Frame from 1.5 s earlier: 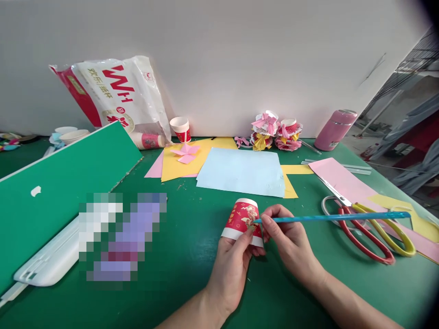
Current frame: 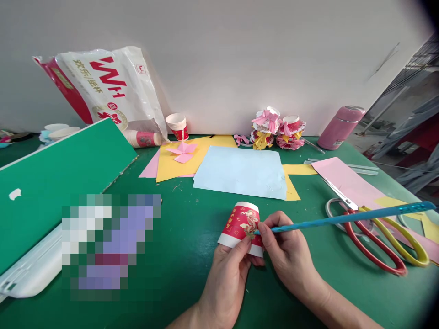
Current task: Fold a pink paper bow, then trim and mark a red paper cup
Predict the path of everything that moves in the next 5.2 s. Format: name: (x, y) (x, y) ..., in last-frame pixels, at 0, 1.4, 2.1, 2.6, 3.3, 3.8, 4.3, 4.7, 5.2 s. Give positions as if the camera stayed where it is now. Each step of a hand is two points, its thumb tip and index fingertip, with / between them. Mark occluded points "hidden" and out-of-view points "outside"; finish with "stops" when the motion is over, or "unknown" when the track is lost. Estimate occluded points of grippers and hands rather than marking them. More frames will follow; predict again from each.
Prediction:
red paper cup with gold print: (242, 228) (241, 226) (241, 226) (242, 225) (242, 225) (259, 233) (243, 226) (247, 227) (247, 225)
long blue stick: (345, 218) (336, 217) (337, 215) (329, 218) (334, 212) (325, 282) (376, 286) (341, 223) (332, 218)
left hand: (252, 232)/(257, 228) (250, 232)/(255, 226) (250, 231)/(255, 227) (251, 231)/(256, 226) (249, 231)/(254, 227) (257, 236)/(263, 235) (250, 234)/(255, 245) (255, 236)/(261, 238) (255, 233)/(261, 234)
right hand: (257, 224)/(264, 235) (258, 224)/(264, 235) (257, 223)/(265, 235) (255, 223)/(261, 233) (270, 215)/(274, 226) (276, 212)/(273, 201) (290, 205)/(275, 197) (263, 220)/(262, 226) (259, 221)/(261, 227)

